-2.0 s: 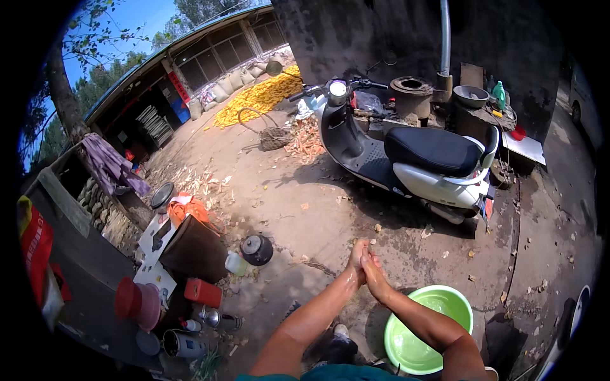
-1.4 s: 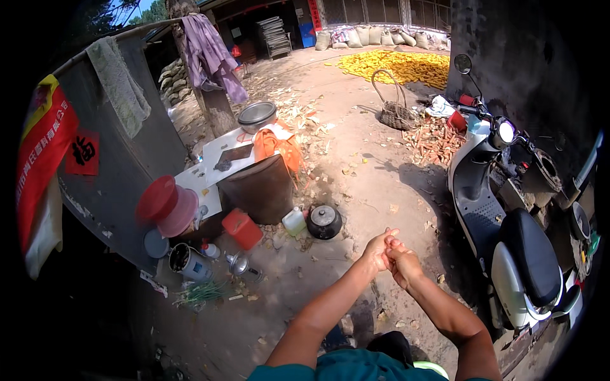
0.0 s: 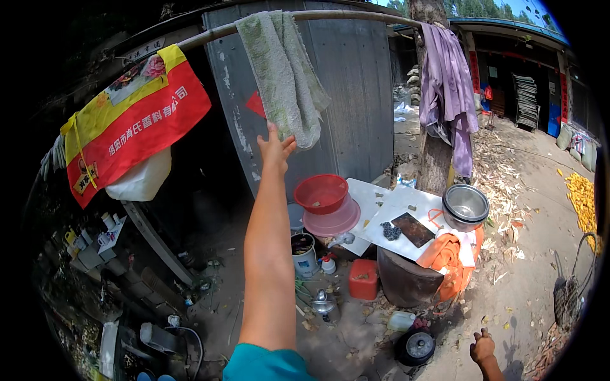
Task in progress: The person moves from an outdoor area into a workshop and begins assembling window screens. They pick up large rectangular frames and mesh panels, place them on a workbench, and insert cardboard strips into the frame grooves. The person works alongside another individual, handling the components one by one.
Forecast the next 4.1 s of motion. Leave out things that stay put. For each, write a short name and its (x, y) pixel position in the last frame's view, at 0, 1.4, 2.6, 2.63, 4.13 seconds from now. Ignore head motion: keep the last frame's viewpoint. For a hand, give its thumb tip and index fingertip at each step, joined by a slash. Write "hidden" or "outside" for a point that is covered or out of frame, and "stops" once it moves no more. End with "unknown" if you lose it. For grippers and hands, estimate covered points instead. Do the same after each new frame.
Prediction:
pale green and white towel: (283, 76) (329, 280) (337, 323) (333, 323) (359, 277)
left hand: (275, 124)/(273, 129) (387, 272)/(395, 262) (432, 281)/(433, 262) (432, 277)/(433, 261) (392, 242)/(396, 249)
right hand: (472, 347)/(476, 336) (415, 280)/(419, 265) outside/(341, 351) (355, 375)/(348, 344) (414, 244)/(405, 248)

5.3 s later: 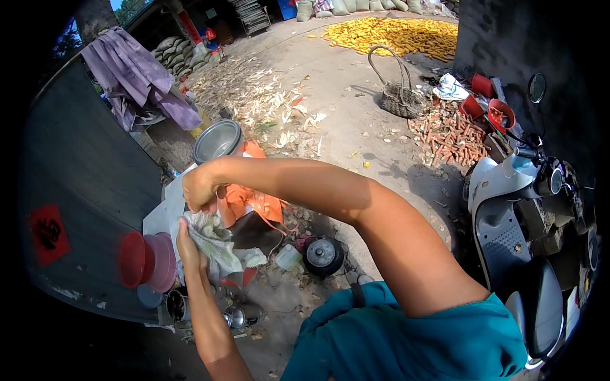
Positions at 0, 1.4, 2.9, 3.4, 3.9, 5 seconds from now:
pale green and white towel: (215, 243) (190, 237) hidden hidden hidden hidden
left hand: (187, 213)/(200, 206) (169, 240)/(166, 230) (280, 319)/(275, 320) (332, 251)/(323, 252) (344, 155)/(340, 158) (298, 70)/(296, 74)
right hand: (202, 209)/(206, 208) (184, 241)/(181, 237) (406, 245)/(403, 243) (441, 236)/(437, 232) (423, 132)/(422, 134) (349, 59)/(353, 61)

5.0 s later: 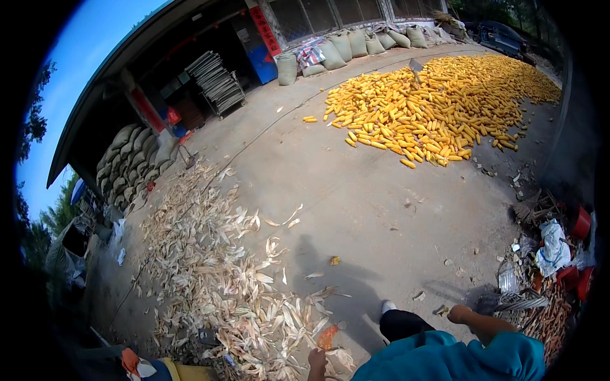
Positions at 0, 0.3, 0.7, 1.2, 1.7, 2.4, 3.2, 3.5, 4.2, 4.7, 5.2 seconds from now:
left hand: (323, 351)/(318, 350) (288, 288)/(286, 289) (260, 257)/(260, 262) (239, 163)/(238, 165) (241, 153)/(241, 156) (243, 114)/(243, 117) (250, 90)/(250, 91) (249, 92)/(249, 93) (250, 76)/(250, 78) (244, 86)/(244, 86) (241, 81)/(241, 82)
right hand: (446, 316)/(452, 316) (405, 266)/(416, 264) (318, 172)/(322, 174) (306, 143)/(311, 143) (275, 115)/(278, 116) (283, 100)/(284, 102) (278, 82)/(280, 83) (272, 77)/(274, 78) (273, 73)/(275, 74) (261, 70)/(262, 70) (257, 69)/(258, 69)

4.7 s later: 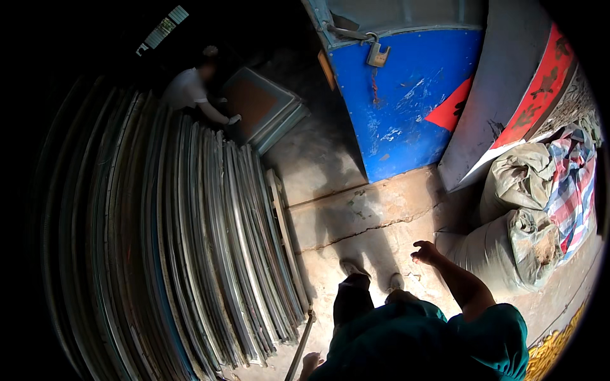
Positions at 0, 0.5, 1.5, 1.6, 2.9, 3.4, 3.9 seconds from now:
left hand: (322, 359)/(320, 357) (290, 250)/(292, 250) (268, 123)/(269, 124) (271, 117)/(272, 117) (273, 65)/(275, 69) (289, 58)/(291, 63) (296, 57)/(298, 59)
right hand: (413, 256)/(414, 245) (387, 209)/(392, 211) (356, 127)/(359, 128) (356, 119)/(359, 120) (308, 36)/(309, 39) (277, 42)/(277, 44) (272, 51)/(270, 55)

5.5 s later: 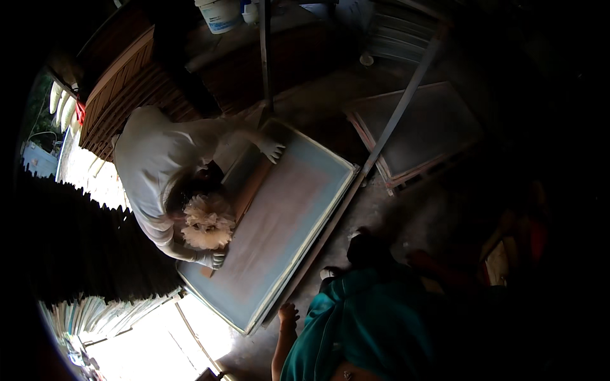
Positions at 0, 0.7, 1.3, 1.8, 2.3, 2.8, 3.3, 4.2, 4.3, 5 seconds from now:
large rectangular mesh screen frame: (269, 224) (269, 224) (277, 217) (275, 217) (276, 218) (256, 207) (285, 94) (506, 115) (501, 123) (450, 118)
left hand: (293, 306)/(294, 303) (324, 306)/(319, 307) (361, 315)/(357, 320) (360, 294)/(357, 299) (329, 281)/(336, 280) (298, 276)/(314, 269) (366, 219)/(375, 207) (516, 145)/(513, 148) (505, 145)/(505, 150) (483, 133)/(485, 137)
right hand: (408, 264)/(407, 260) (356, 174)/(359, 173) (346, 172)/(351, 168) (348, 170)/(351, 169) (356, 180)/(360, 182) (371, 173)/(375, 183) (491, 158)/(486, 158) (557, 217)/(552, 216) (564, 195)/(558, 198) (525, 120)/(525, 128)

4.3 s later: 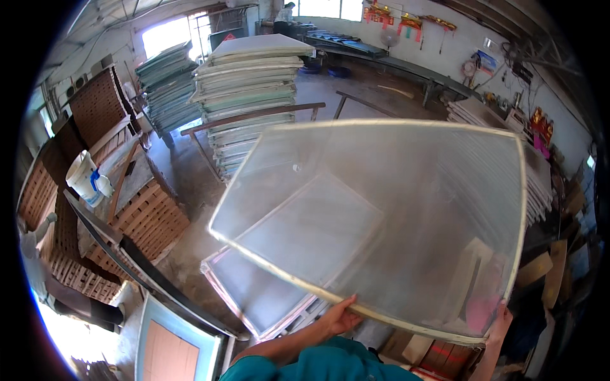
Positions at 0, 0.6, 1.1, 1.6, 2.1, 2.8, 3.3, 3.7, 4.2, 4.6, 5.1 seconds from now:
large rectangular mesh screen frame: (376, 221) (317, 226) (306, 218) (311, 240) (296, 253) (274, 250) stops
bunch of long brown strips: (181, 362) (181, 362) (181, 362) (181, 362) (181, 362) (181, 362) (181, 362) (181, 362) (171, 372) (169, 365) (159, 370)
left hand: (355, 296)/(359, 299) (343, 259)/(349, 260) (354, 231)/(358, 231) (348, 256)/(351, 257) (359, 312)/(357, 324) (343, 378)/(342, 380) outside outside outside outside/(167, 377) outside/(157, 376)
right hand: (504, 299)/(494, 304) (420, 186)/(424, 196) (394, 157)/(402, 163) (382, 190)/(387, 197) (372, 214)/(372, 214) (341, 271)/(340, 269) (273, 332)/(276, 330) (202, 366)/(192, 363) (193, 359)/(183, 355) (187, 346)/(175, 346) (172, 340)/(162, 341)

